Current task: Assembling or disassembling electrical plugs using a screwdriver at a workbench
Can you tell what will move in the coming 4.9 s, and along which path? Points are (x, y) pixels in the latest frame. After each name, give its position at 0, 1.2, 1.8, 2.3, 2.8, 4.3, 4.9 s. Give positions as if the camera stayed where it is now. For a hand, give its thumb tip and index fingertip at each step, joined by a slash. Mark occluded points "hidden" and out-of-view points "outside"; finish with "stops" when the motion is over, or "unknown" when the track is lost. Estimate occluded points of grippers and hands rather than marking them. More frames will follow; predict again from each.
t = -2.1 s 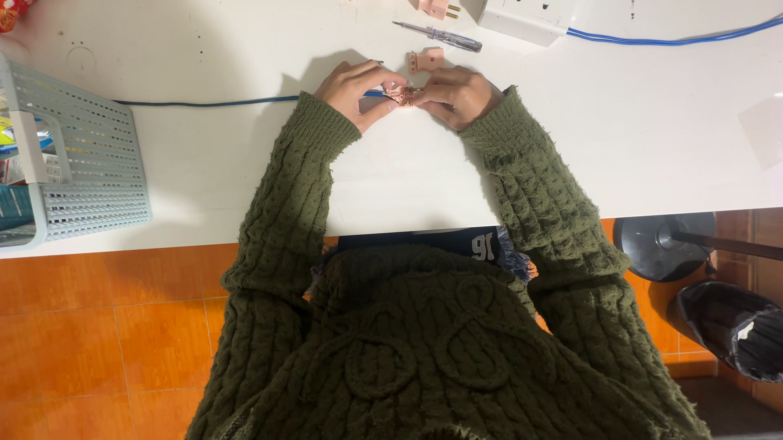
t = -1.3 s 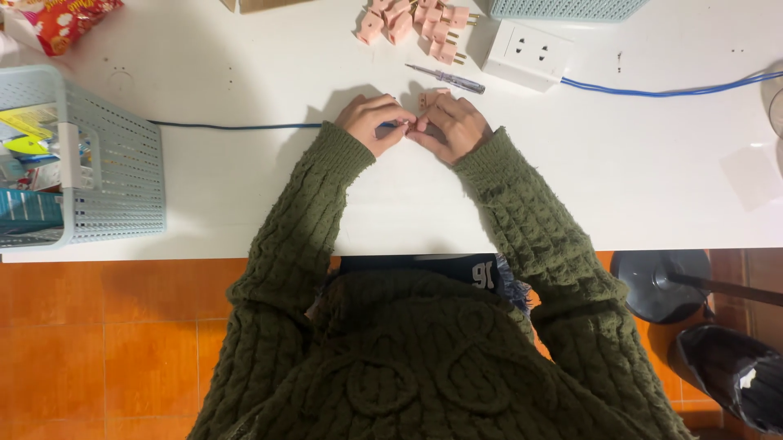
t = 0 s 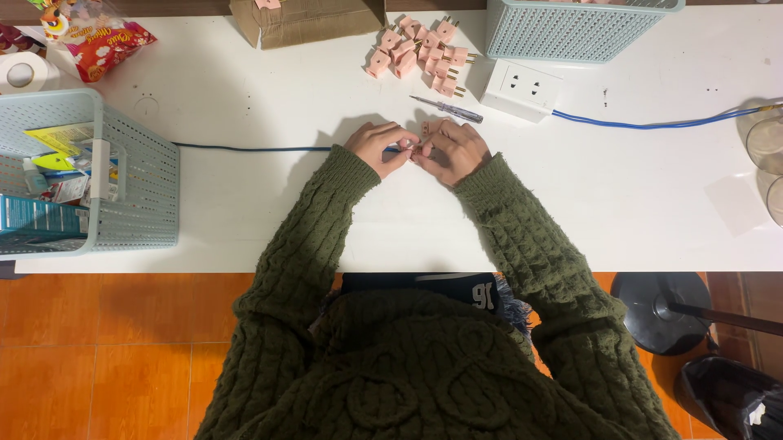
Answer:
clear-handled screwdriver: (450, 109) (450, 109) (450, 109) (456, 107) (462, 95) (429, 116) (432, 114)
small pink plug insert: (425, 127) (425, 127) (425, 127) (425, 127) (418, 150) stops
left hand: (408, 155)/(413, 144) (408, 154)/(415, 143) (407, 133)/(408, 116) (421, 135)/(422, 122) (417, 160)/(417, 146) (418, 161)/(410, 151) (417, 161)/(411, 152)
right hand: (412, 158)/(424, 153) (415, 157)/(424, 155) (471, 112)/(475, 96) (464, 112)/(471, 107) (477, 105)/(480, 79) (440, 122)/(441, 100) (441, 108)/(448, 82)

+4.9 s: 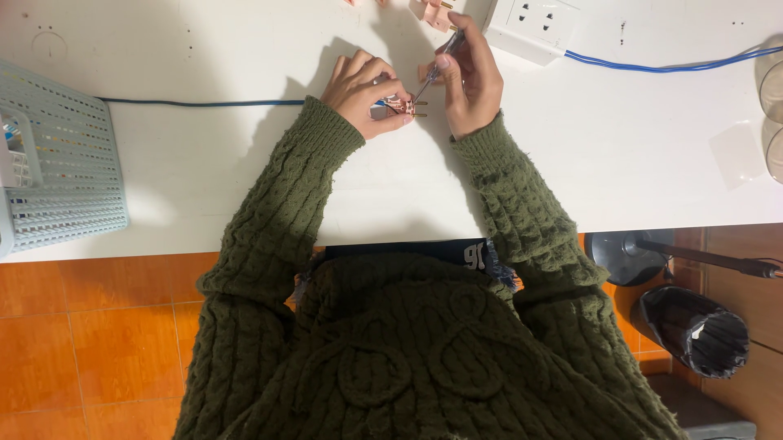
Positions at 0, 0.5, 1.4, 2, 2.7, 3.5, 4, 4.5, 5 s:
pink plug cover: (426, 73) (426, 73) (426, 73) (426, 73) (426, 73) (426, 73) (426, 73) (419, 78) (401, 107)
clear-handled screwdriver: (437, 67) (432, 75) (431, 85) (431, 87) (429, 92) (434, 96) (481, 54) (471, 77) (447, 95)
left hand: (408, 117)/(401, 106) (409, 118)/(398, 105) (408, 119)/(395, 105) (409, 120)/(397, 103) (407, 121)/(398, 106) (410, 126)/(396, 102) (396, 126)/(393, 101) (364, 70)/(362, 72) (360, 73)/(380, 88)
right hand: (443, 55)/(452, 19) (435, 66)/(439, 32) (440, 75)/(429, 54) (446, 82)/(432, 58) (426, 95)/(423, 68) (419, 99)/(427, 67) (469, 61)/(468, 26) (414, 90)/(425, 76) (403, 118)/(408, 101)

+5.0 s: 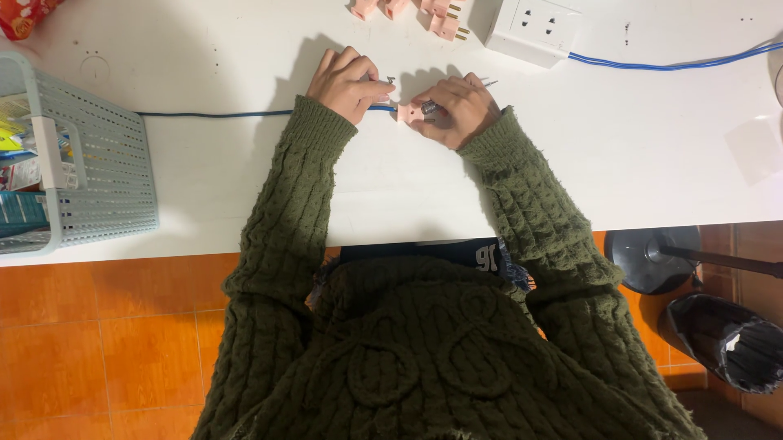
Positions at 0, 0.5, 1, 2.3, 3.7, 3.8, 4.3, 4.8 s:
pink plug body with blue cord: (409, 116) (411, 116) (411, 118) (410, 103) (376, 40) (378, 46) (396, 55) (397, 64)
pink plug cover: (410, 112) (412, 112) (412, 114) (411, 100) (375, 39) (377, 44) (394, 52) (397, 60)
clear-handled screwdriver: (453, 98) (456, 98) (455, 100) (462, 93) (424, 71) (425, 73) (433, 71) (435, 79)
left hand: (370, 81)/(389, 95) (386, 90)/(387, 89) (391, 93)/(383, 91) (408, 100)/(403, 77) (372, 54)/(365, 39) (374, 57)/(370, 41) (399, 71)/(400, 58) (388, 70)/(398, 64)
right hand: (411, 122)/(416, 106) (414, 126)/(417, 94) (415, 129)/(424, 105) (412, 116)/(416, 88) (395, 84)/(389, 82) (392, 87)/(389, 77) (405, 77)/(397, 68) (408, 82)/(399, 73)

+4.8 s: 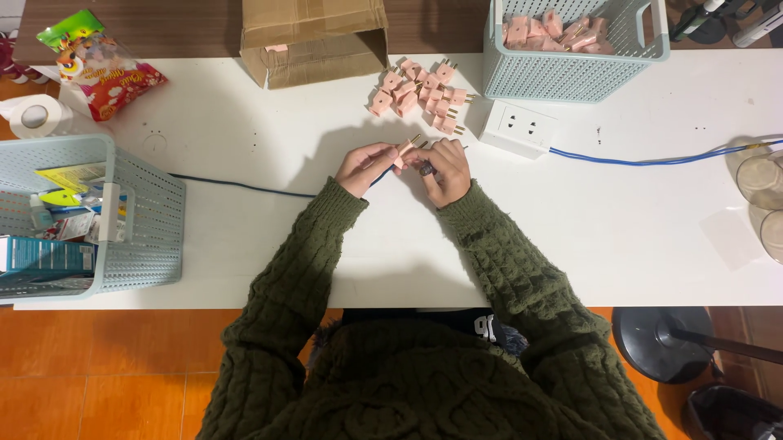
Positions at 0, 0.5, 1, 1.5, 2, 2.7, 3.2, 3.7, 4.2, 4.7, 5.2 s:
pink plug body with blue cord: (405, 150) (407, 157) (381, 130) (382, 129) (388, 130) stops
pink plug cover: (405, 148) (408, 157) (382, 130) (383, 130) (390, 131) (398, 137) stops
clear-handled screwdriver: (436, 164) (439, 154) (455, 146) (433, 155) stops
left hand: (397, 154)/(406, 150) (398, 158)/(406, 153) (373, 134)/(379, 126) (375, 133)/(381, 126) (380, 138)/(381, 128) (397, 148)/(389, 137) (395, 148)/(383, 124) stops
right hand: (413, 165)/(406, 158) (409, 159)/(419, 141) (447, 147)/(453, 138) (426, 156)/(427, 148) (428, 154)/(428, 147) (432, 149)/(431, 149) (430, 152)/(432, 149) (427, 155)/(432, 150) (426, 156)/(435, 150) (424, 160)/(437, 151) (421, 160)/(432, 144)

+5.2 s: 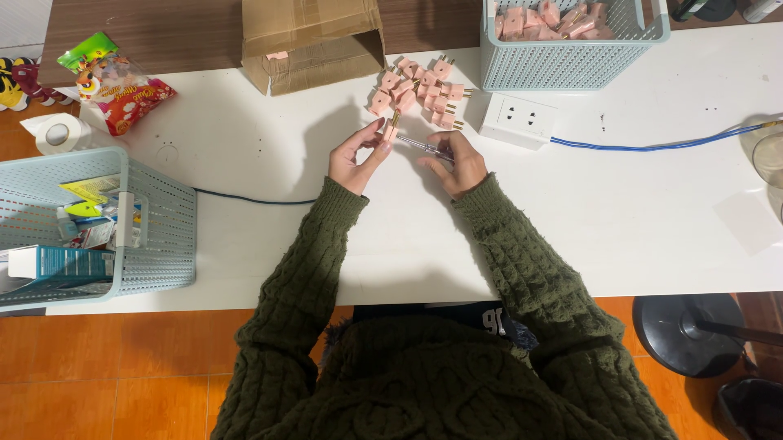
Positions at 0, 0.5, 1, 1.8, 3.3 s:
right hand: (420, 156)/(430, 140) (422, 154)/(428, 142) (425, 152)/(429, 144) (424, 153)/(432, 144) (420, 153)/(417, 165)

